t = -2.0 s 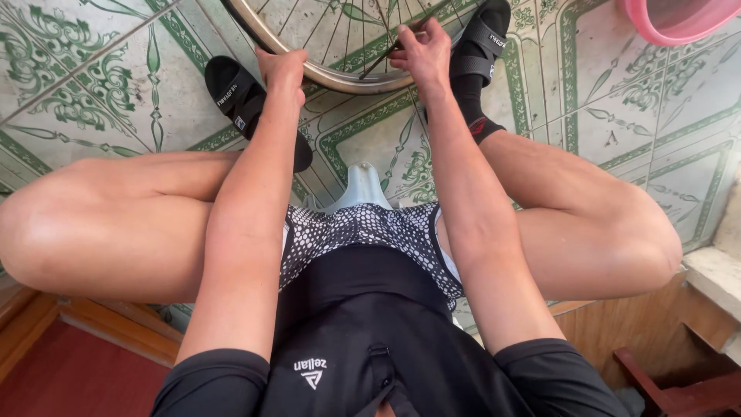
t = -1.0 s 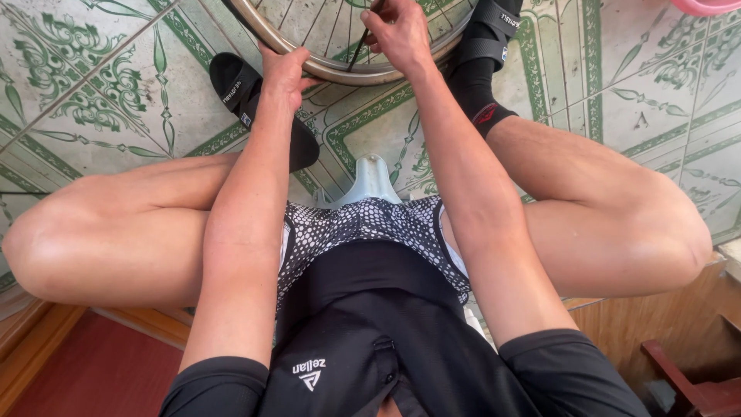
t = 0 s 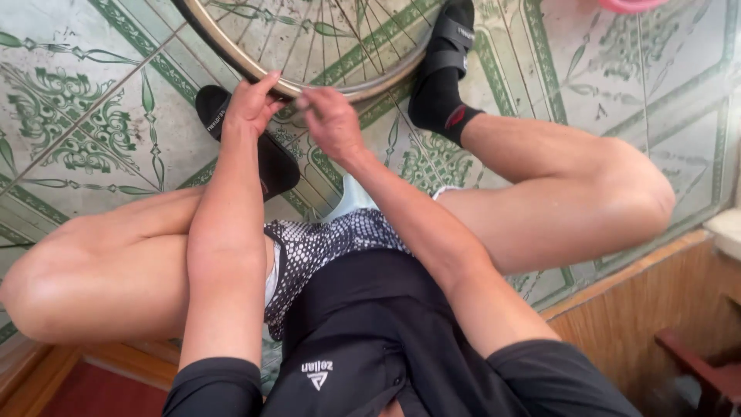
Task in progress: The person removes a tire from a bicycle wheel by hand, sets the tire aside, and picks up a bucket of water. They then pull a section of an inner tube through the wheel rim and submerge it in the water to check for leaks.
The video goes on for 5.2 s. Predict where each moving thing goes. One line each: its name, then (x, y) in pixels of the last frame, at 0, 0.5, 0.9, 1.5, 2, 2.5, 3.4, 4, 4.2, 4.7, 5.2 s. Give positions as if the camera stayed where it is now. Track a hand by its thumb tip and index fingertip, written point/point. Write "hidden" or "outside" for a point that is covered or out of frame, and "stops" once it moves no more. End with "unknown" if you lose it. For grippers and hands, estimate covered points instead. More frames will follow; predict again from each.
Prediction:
spoked bicycle wheel with tire: (315, 29) outside outside (327, 31) (324, 45) (330, 43) (322, 31) outside outside outside outside
thin dark metal tire lever: (303, 102) (321, 98) (343, 103) (380, 47) (363, 53) (361, 52) (337, 108) (324, 82) (309, 110) (328, 86) (316, 85)
left hand: (273, 71)/(275, 69) (311, 83)/(316, 87) (269, 50)/(261, 46) (287, 71)/(249, 66) (289, 74)/(252, 58) (291, 74)/(257, 59) (292, 66)/(278, 61) (277, 53)/(282, 56) (277, 48)/(281, 52) stops
right hand: (300, 110)/(294, 96) (316, 104)/(316, 94) (339, 112)/(337, 102) (385, 19)/(385, 36) (366, 25)/(367, 42) (356, 28)/(359, 42) (321, 134)/(319, 125) (320, 95)/(317, 84) (316, 105)/(312, 96) (317, 93)/(315, 83) (310, 91)/(310, 85)

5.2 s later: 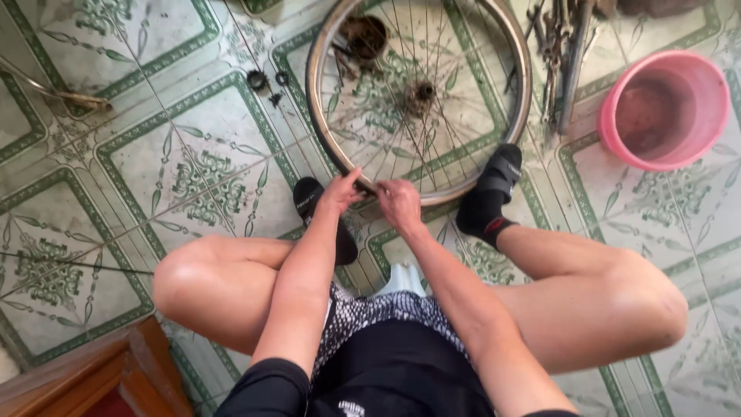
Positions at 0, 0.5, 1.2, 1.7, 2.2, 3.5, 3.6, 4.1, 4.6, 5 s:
spoked bicycle wheel with tire: (419, 93) (423, 102) (403, 149) (400, 154) (394, 159) (415, 136) (410, 142) (401, 151) (407, 117) (410, 105)
thin dark metal tire lever: (380, 189) (376, 166) (431, 162) (429, 165) (422, 167) (368, 224) (389, 229) (375, 213) (359, 191) (383, 168)
left hand: (358, 167)/(359, 168) (361, 175)/(362, 178) (354, 169)/(340, 161) (365, 179)/(350, 171) (365, 183)/(350, 175) (370, 178)/(369, 180) (366, 179)/(362, 180) (364, 179)/(361, 181) (328, 168)/(360, 178) (327, 165)/(360, 177)
right hand: (374, 192)/(375, 189) (370, 157)/(373, 152) (436, 151)/(431, 161) (433, 150)/(429, 160) (424, 152)/(423, 164) (378, 237)/(380, 236) (384, 241)/(381, 238) (370, 226)/(369, 215) (367, 190)/(365, 185) (378, 182)/(377, 177)

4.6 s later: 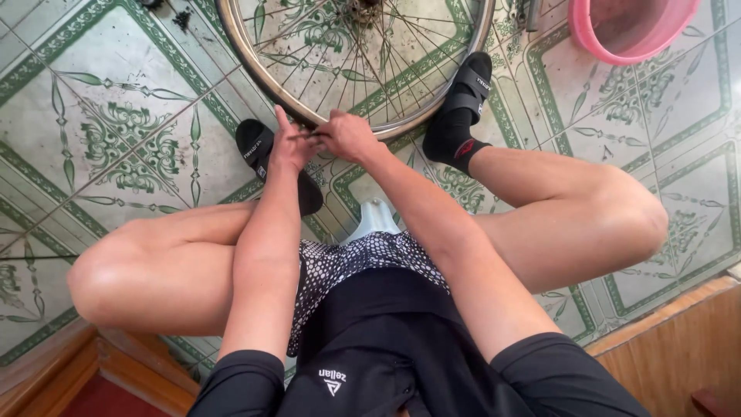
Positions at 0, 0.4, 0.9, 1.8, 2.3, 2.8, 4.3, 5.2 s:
spoked bicycle wheel with tire: (359, 29) (361, 12) (366, 42) (355, 82) (356, 90) (354, 96) (352, 99) (357, 88)
thin dark metal tire lever: (315, 136) (337, 104) (387, 105) (407, 96) (399, 97) (382, 101) (353, 173) (338, 166)
left hand: (275, 110)/(316, 115) (273, 106)/(315, 114) (282, 105)/(316, 114) (320, 120)/(316, 126) (320, 122)/(315, 124) (320, 126)/(317, 126) (323, 127)/(324, 129) (319, 119)/(323, 126)
right hand: (324, 133)/(320, 127) (335, 122)/(332, 116) (386, 100)/(385, 103) (420, 86)/(415, 89) (402, 84)/(399, 89) (383, 87)/(383, 92) (352, 188)/(347, 180) (340, 176)/(341, 167)

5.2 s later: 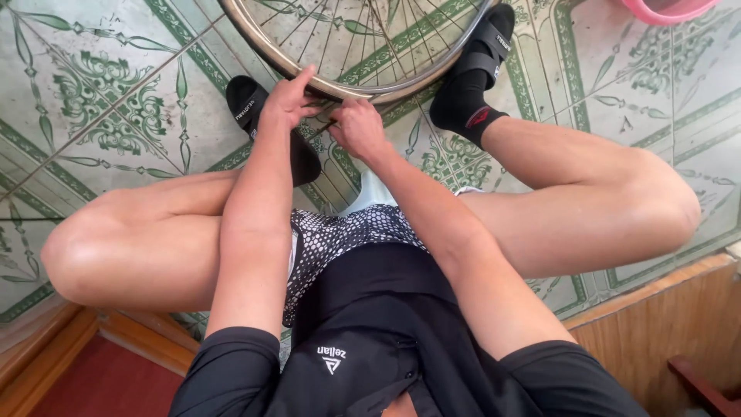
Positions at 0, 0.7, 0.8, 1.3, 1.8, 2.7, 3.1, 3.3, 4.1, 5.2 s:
spoked bicycle wheel with tire: (357, 31) outside outside outside outside (370, 16) (379, 25) (386, 24) (391, 30) (373, 43)
thin dark metal tire lever: (331, 123) (333, 117) (342, 122) (323, 95) (401, 30) (389, 44) (352, 41) (349, 37) (346, 44) (329, 66)
left hand: (312, 66)/(316, 76) (288, 58)/(283, 55) (285, 59)/(281, 56) (278, 51)/(277, 49) (277, 53)/(274, 51) (308, 73)/(311, 78) (303, 73)/(298, 68) (305, 76)/(301, 69) stops
right hand: (334, 135)/(335, 125) (335, 128)/(336, 118) (340, 132)/(340, 122) (319, 105)/(326, 98) (396, 27)/(388, 41) (398, 25)/(391, 27) (353, 25)/(348, 30) (350, 22)/(345, 29) (347, 23)/(343, 33) (325, 62)/(325, 62)

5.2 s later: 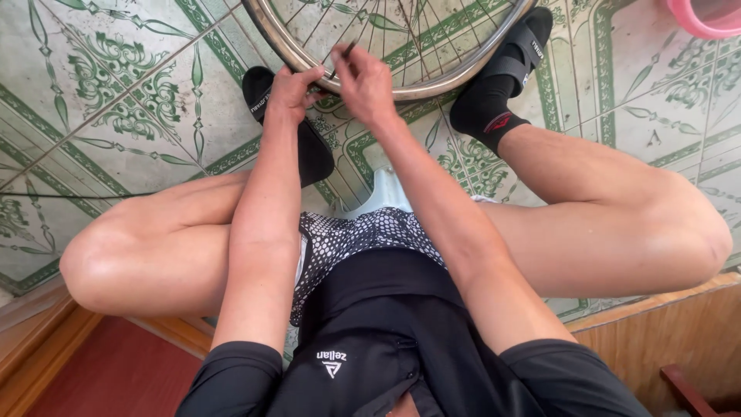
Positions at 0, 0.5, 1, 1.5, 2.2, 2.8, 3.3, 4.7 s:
spoked bicycle wheel with tire: (391, 30) (398, 35) (393, 6) outside outside outside outside (378, 1)
thin dark metal tire lever: (342, 60) (320, 128) (355, 102) (366, 95) (329, 102) (342, 122) (333, 122) hidden
left hand: (321, 68)/(314, 59) (316, 61)/(316, 54) (301, 53)/(304, 48) (302, 52)/(298, 37) (311, 61)/(306, 53) (310, 58)/(305, 49) (305, 65)/(297, 52) (286, 46)/(293, 42)
right hand: (337, 55)/(337, 54) (324, 146)/(310, 130) (368, 105)/(362, 90) (383, 92)/(373, 88) (340, 121)/(335, 104) (351, 144)/(349, 125) (346, 147)/(340, 133) (406, 86)/(409, 78)

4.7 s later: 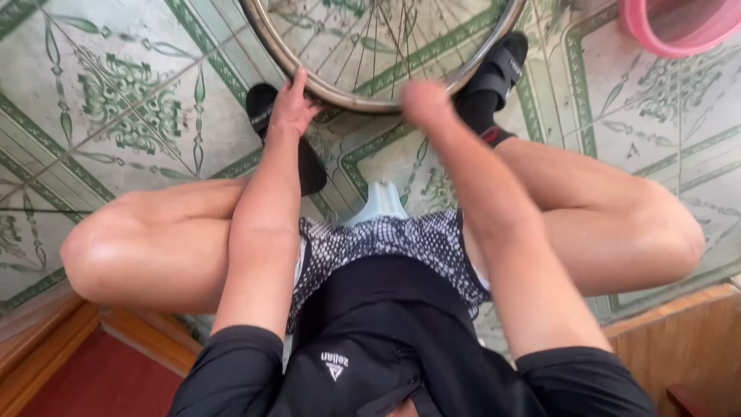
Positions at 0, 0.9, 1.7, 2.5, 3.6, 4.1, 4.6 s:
spoked bicycle wheel with tire: (382, 32) (370, 42) (369, 47) (364, 54) (375, 54) (379, 49) (384, 51)
thin dark metal tire lever: hidden hidden (375, 53) (368, 59) (350, 77) (345, 132) (365, 108)
left hand: (300, 69)/(306, 67) (308, 69)/(302, 67) (331, 85)/(300, 71) (333, 87)/(297, 72) (331, 81)/(325, 74) (331, 78)/(327, 72) (326, 66)/(323, 64)

